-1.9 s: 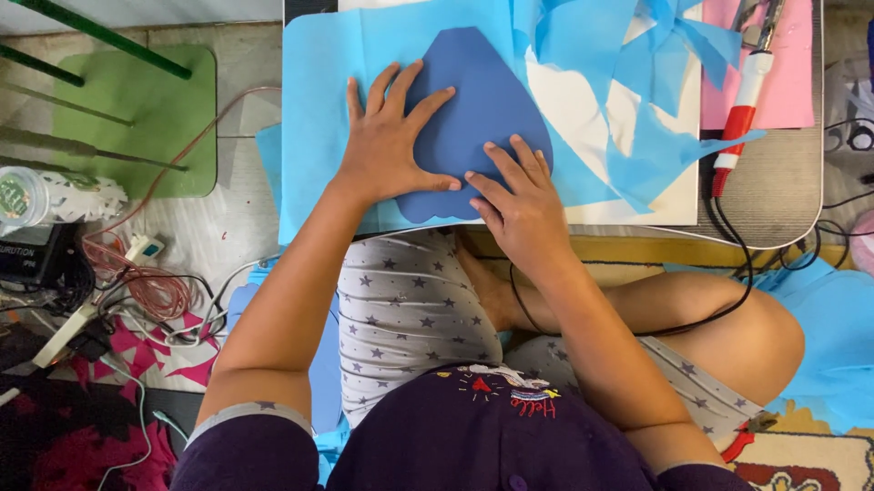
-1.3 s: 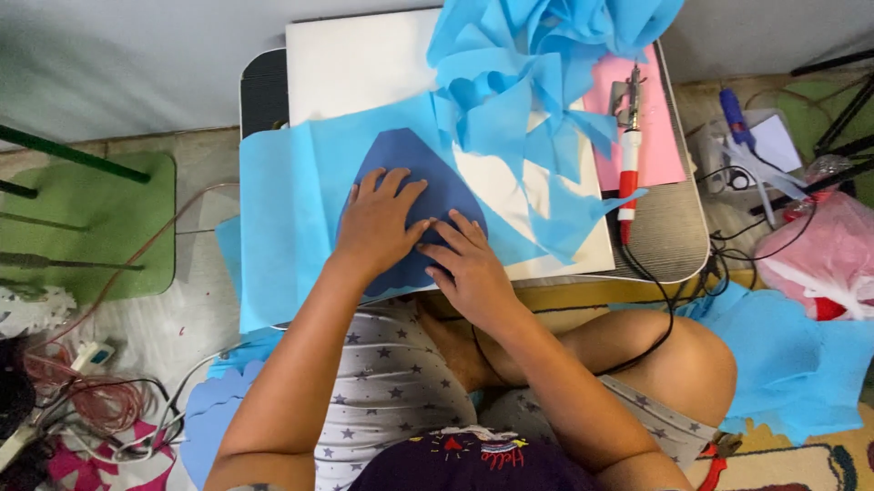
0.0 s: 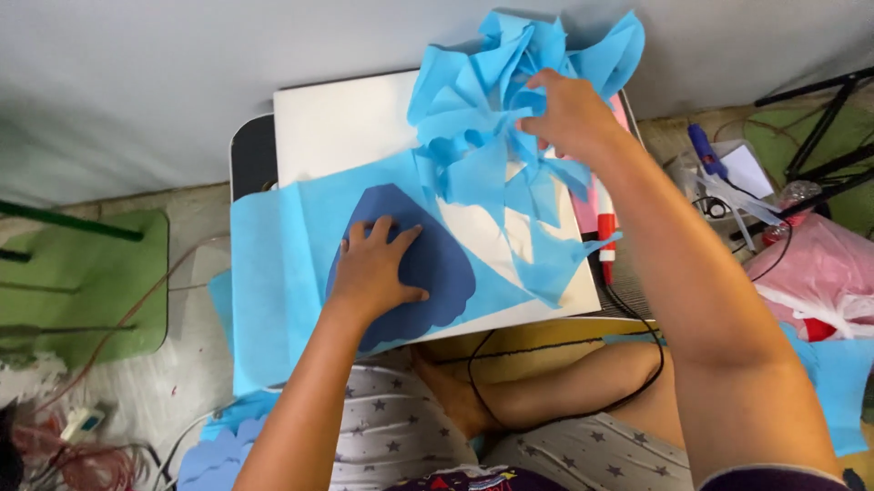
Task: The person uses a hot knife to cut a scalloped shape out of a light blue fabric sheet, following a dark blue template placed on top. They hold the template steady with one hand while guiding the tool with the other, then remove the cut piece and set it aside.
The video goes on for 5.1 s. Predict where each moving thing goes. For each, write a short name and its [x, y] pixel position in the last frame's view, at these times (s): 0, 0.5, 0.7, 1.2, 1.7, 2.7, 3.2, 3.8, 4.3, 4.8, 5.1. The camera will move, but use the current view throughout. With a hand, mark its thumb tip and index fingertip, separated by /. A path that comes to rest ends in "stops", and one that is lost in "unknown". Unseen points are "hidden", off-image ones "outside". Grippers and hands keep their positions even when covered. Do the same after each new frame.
red and white hot knife: [606, 225] [606, 225] [606, 225] [606, 225] [606, 225] [722, 165] [522, 196] [505, 198] [588, 181] [620, 169] [616, 175]
dark blue scalloped template: [402, 267] [404, 266] [407, 266] [409, 273] [412, 266] [400, 260] [390, 258] [389, 255] [391, 249] [402, 240] [408, 241]
crumpled light blue fabric offcuts: [512, 109] [514, 104] [518, 93] [500, 89] [510, 99] stops
left hand: [425, 296]/[417, 227] [425, 295]/[419, 229] [431, 295]/[424, 225] [431, 301]/[423, 230] [434, 292]/[423, 230] [450, 292]/[415, 218] [440, 295]/[399, 213] [443, 293]/[398, 203] [446, 286]/[402, 195] [450, 274]/[408, 189] [456, 276]/[411, 191]
right hand: [521, 122]/[531, 84] [518, 230]/[521, 186] [520, 162]/[522, 165] [495, 21]/outside [637, 170]/[633, 162] [744, 188]/[743, 174] [525, 200]/[532, 187] [507, 191]/[516, 190] [588, 192]/[595, 181] [619, 188]/[614, 186] [631, 194]/[610, 193]

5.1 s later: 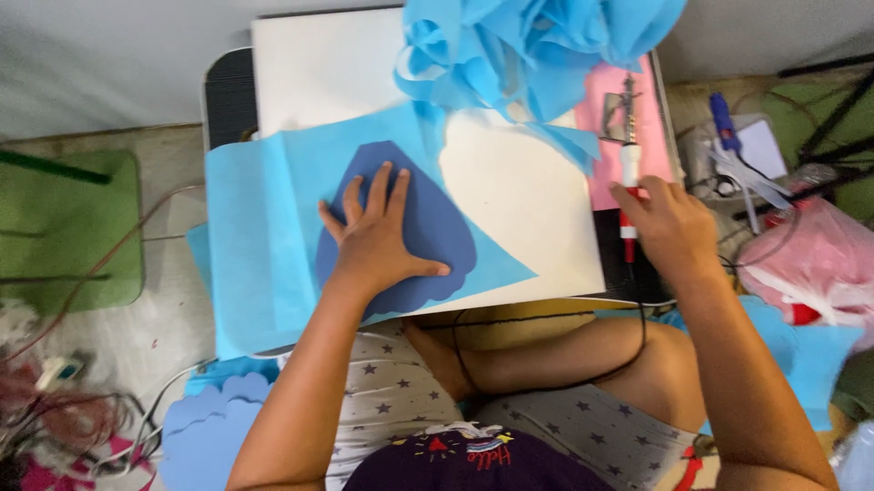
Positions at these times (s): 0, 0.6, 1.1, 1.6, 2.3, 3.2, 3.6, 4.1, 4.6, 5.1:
left hand: [445, 273]/[401, 174] [413, 252]/[399, 176] [365, 207]/[351, 164] [377, 214]/[351, 165] [377, 214]/[353, 166] [376, 211]/[364, 169] [379, 206]/[370, 166] [408, 236]/[405, 202] [424, 257]/[405, 198] [427, 256]/[407, 196]
right hand: [643, 194]/[620, 189] [416, 254]/[415, 233] [418, 266]/[418, 244] [420, 263]/[417, 242] [430, 260]/[424, 235] [459, 265]/[466, 242] [459, 264]/[468, 243] [459, 264]/[469, 239] [441, 180]/[419, 165] [402, 139]/[382, 122]

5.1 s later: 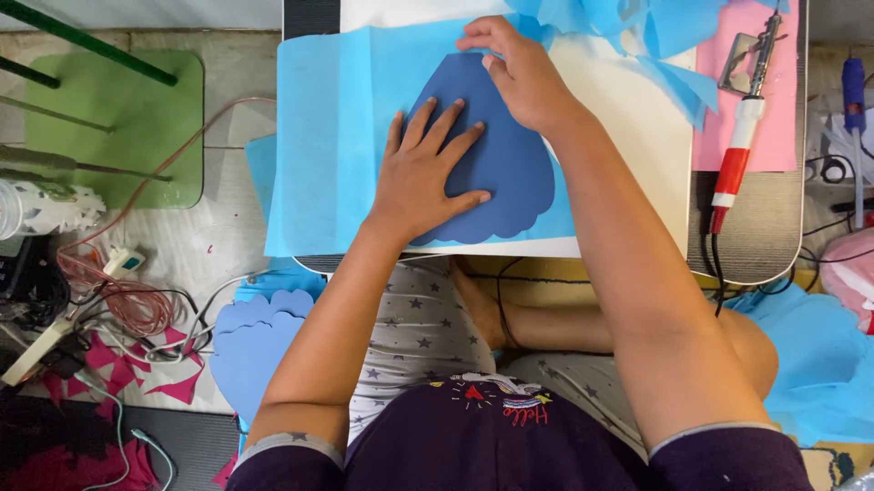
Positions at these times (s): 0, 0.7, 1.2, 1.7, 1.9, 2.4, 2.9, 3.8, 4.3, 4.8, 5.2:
red and white hot knife: [742, 135] [742, 135] [742, 135] [742, 135] [742, 135] [742, 135] [730, 127] [629, 73] [593, 67] [586, 77] [592, 97]
dark blue scalloped template: [468, 154] [471, 155] [469, 151] [471, 152] [470, 152] [468, 157] [462, 144] [438, 154] stops
left hand: [491, 194]/[481, 125] [492, 189]/[482, 128] [489, 189]/[481, 126] [490, 188]/[483, 124] [490, 187]/[482, 124] [487, 197]/[491, 127] [496, 178]/[484, 112] [487, 191]/[453, 92] [486, 188]/[450, 89] [486, 191]/[459, 91] [489, 192]/[463, 90]
right hand: [486, 56]/[467, 32] [489, 59]/[467, 35] [499, 245]/[495, 239] [501, 247]/[493, 241] [500, 247]/[494, 242] [500, 254]/[498, 245] [753, 142]/[725, 133] [623, 71]/[636, 67] [584, 62]/[597, 61] [577, 70]/[588, 74] [582, 89]/[596, 96]

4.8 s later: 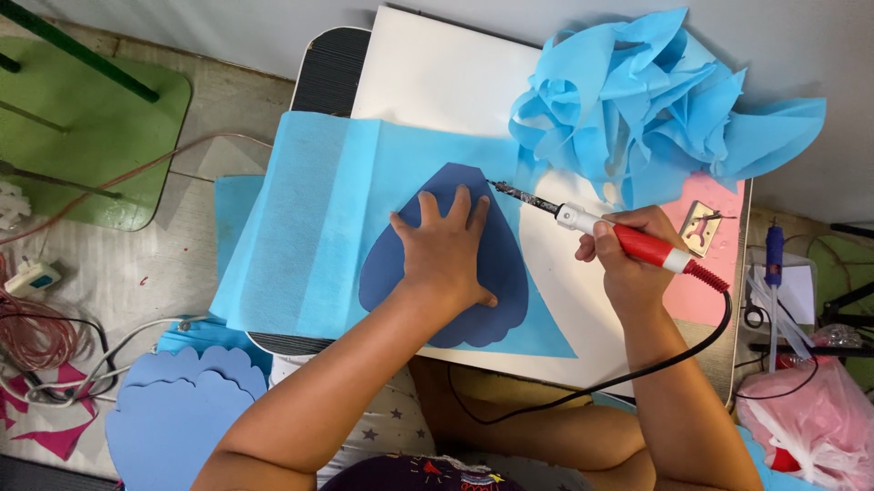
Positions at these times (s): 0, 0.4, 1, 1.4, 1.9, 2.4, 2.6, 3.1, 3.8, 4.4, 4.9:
red and white hot knife: [606, 230] [609, 249] [603, 276] [606, 290] [609, 299] [615, 302] [615, 306] [616, 322] [611, 339] [587, 371] [574, 385]
dark blue scalloped template: [445, 259] [448, 260] [449, 260] [449, 258] [452, 255] [454, 249] [453, 248] [452, 245] [456, 242] [454, 240] [451, 237]
left hand: [489, 307]/[479, 203] [492, 308]/[483, 204] [490, 308]/[488, 211] [492, 305]/[492, 215] [494, 301]/[497, 217] [494, 294]/[500, 228] [494, 292]/[500, 228] [490, 287]/[503, 233] [502, 306]/[513, 235] [506, 308]/[511, 233] [508, 300]/[509, 231]
right hand: [600, 223]/[607, 226] [600, 239]/[611, 247] [598, 269]/[604, 276] [598, 285]/[609, 289] [597, 291]/[612, 293] [601, 298]/[616, 300] [602, 302]/[616, 303] [602, 313]/[616, 313] [601, 332]/[614, 336] [578, 357]/[591, 363] [564, 373]/[579, 380]

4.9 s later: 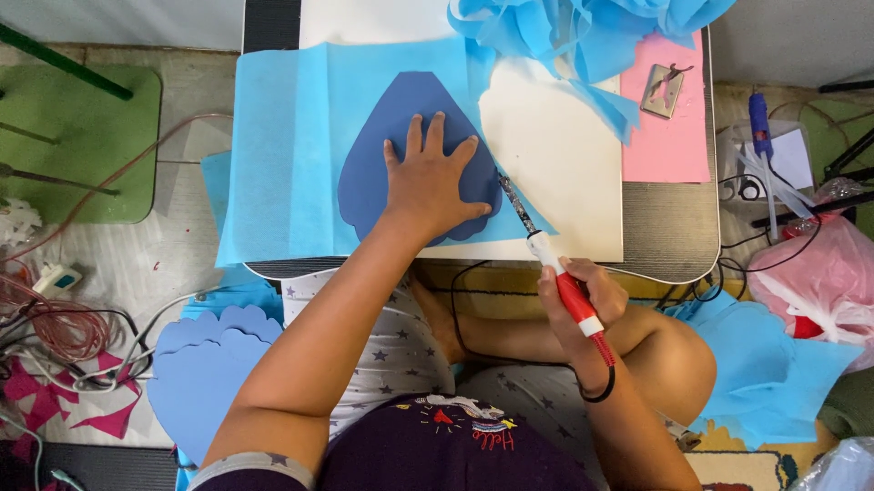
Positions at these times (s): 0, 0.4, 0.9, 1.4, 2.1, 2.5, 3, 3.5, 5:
red and white hot knife: [554, 269] [573, 256] [572, 233] [565, 268] [555, 293] [558, 298] [541, 316] [520, 323] [489, 342]
right hand: [548, 265]/[564, 270] [565, 253]/[574, 259] [564, 232]/[572, 237] [560, 264]/[574, 269] [548, 286]/[564, 292] [551, 292]/[563, 302] [536, 311]/[547, 320] [509, 320]/[531, 324] [491, 345]/[485, 334]

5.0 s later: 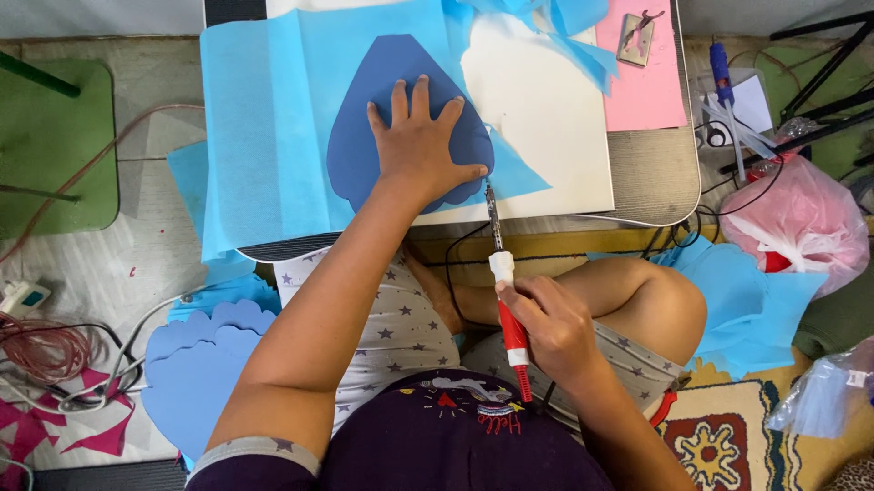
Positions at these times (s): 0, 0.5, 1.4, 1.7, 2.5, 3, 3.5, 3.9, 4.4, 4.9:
red and white hot knife: [507, 291] [520, 286] [584, 261] [629, 179] [621, 162] [623, 161] [610, 253] [566, 268] [547, 275] [596, 250]
left hand: [485, 170]/[459, 104] [483, 169]/[459, 102] [472, 186]/[460, 97] stops
right hand: [508, 293]/[502, 282] [512, 290]/[514, 275] [575, 273]/[587, 257] [623, 190]/[633, 173] [616, 175]/[623, 153] [618, 178]/[625, 153] [603, 253]/[620, 250] [561, 263]/[571, 269] [543, 264]/[555, 275] [589, 259]/[601, 245]

